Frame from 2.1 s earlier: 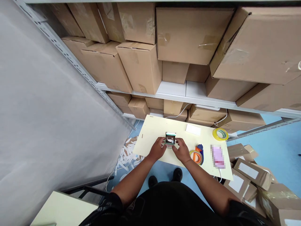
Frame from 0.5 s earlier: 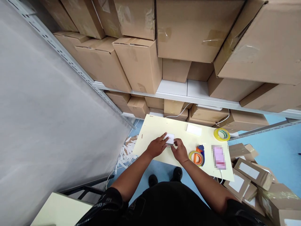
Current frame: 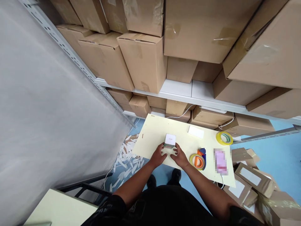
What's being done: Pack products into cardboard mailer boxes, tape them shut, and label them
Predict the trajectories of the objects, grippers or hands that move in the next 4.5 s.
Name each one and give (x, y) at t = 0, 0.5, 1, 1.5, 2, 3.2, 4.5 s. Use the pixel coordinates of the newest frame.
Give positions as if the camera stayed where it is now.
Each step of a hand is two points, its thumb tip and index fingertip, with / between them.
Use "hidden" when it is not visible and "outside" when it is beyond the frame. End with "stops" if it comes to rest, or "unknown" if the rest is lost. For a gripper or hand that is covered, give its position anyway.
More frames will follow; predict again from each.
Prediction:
green and white product box: (170, 143) (158, 126) (153, 117) stops
left hand: (166, 155)/(164, 141) (157, 135)/(155, 126) (153, 127)/(148, 118) (148, 154)/(148, 150) (150, 171)/(148, 166) outside outside
right hand: (172, 155)/(174, 143) (160, 136)/(161, 125) (155, 128)/(159, 117) (168, 150)/(170, 143) (170, 155)/(167, 148) outside outside

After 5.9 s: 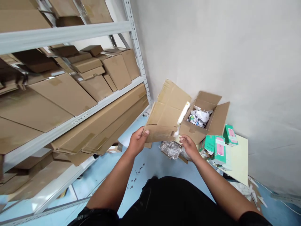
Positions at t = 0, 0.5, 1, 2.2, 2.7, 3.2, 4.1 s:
brown cardboard mailer box: (166, 113) (181, 144) (232, 202) outside hidden hidden hidden
left hand: (148, 130)/(151, 127) (159, 156)/(169, 152) (218, 195)/(218, 192) outside outside outside outside
right hand: (182, 139)/(181, 137) (198, 157)/(193, 152) (234, 207)/(240, 204) outside outside unknown

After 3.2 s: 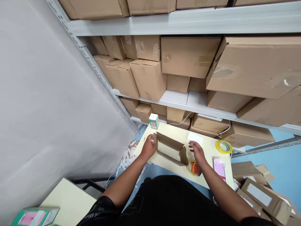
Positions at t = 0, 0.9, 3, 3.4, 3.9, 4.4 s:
brown cardboard mailer box: (171, 150) (171, 146) (171, 147) (171, 147) (172, 147) (165, 146)
blue and orange tape dispenser: (195, 168) (195, 168) (195, 168) (196, 164) (198, 160) (175, 140)
left hand: (154, 144)/(154, 137) (158, 148)/(162, 140) (161, 140)/(162, 136) (161, 140)/(161, 136) (162, 142)/(167, 139) (164, 134)/(166, 139)
right hand: (191, 143)/(188, 142) (181, 147)/(185, 141) unknown

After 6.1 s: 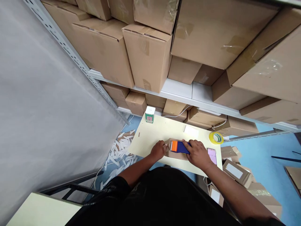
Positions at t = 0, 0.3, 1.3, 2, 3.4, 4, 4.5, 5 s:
brown cardboard mailer box: (179, 154) (180, 154) (175, 149) (177, 148) (175, 148) (171, 146) (173, 144) (173, 141)
blue and orange tape dispenser: (179, 147) (181, 147) (208, 153) (201, 152) (202, 159) stops
left hand: (165, 145)/(165, 145) (172, 161)/(173, 137) (161, 156)/(164, 135) (162, 156)/(166, 135) (163, 141)/(162, 140) (155, 148)/(156, 146) (161, 137)/(161, 137) (155, 149)/(156, 140)
right hand: (188, 152)/(182, 140) (188, 152)/(182, 139) (215, 157)/(207, 145) (204, 156)/(198, 146) (191, 146)/(186, 146) (184, 150)/(183, 153) (183, 145)/(184, 143) (183, 155)/(186, 148)

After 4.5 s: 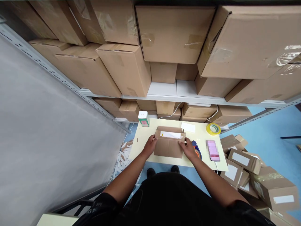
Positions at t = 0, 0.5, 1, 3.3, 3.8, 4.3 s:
left hand: (157, 138)/(158, 138) (154, 151)/(154, 142) (157, 140)/(156, 138) unknown
right hand: (180, 142)/(181, 140) (182, 152)/(185, 145) (182, 143)/(181, 139) unknown

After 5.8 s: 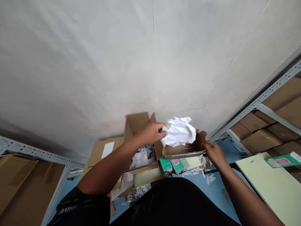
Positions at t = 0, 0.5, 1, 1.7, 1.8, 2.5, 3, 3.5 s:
green and white product box: (284, 161) (284, 161) (284, 161) (284, 161) (284, 161) (284, 161) (282, 152) outside
brown cardboard mailer box: (184, 147) (181, 148) (193, 150) (265, 179) (272, 182) outside outside outside
crumpled white packing paper: (179, 132) (182, 148) (191, 152) (266, 180) (272, 182) outside outside outside
left hand: (166, 134)/(166, 133) (172, 157)/(173, 155) (186, 145)/(188, 144) (252, 172)/(250, 170) (262, 176)/(260, 173) (285, 157)/(283, 154) (291, 157)/(287, 150) (299, 143)/(290, 138)
right hand: (203, 144)/(200, 144) (200, 148)/(198, 148) (215, 155)/(212, 158) outside/(297, 204) unknown

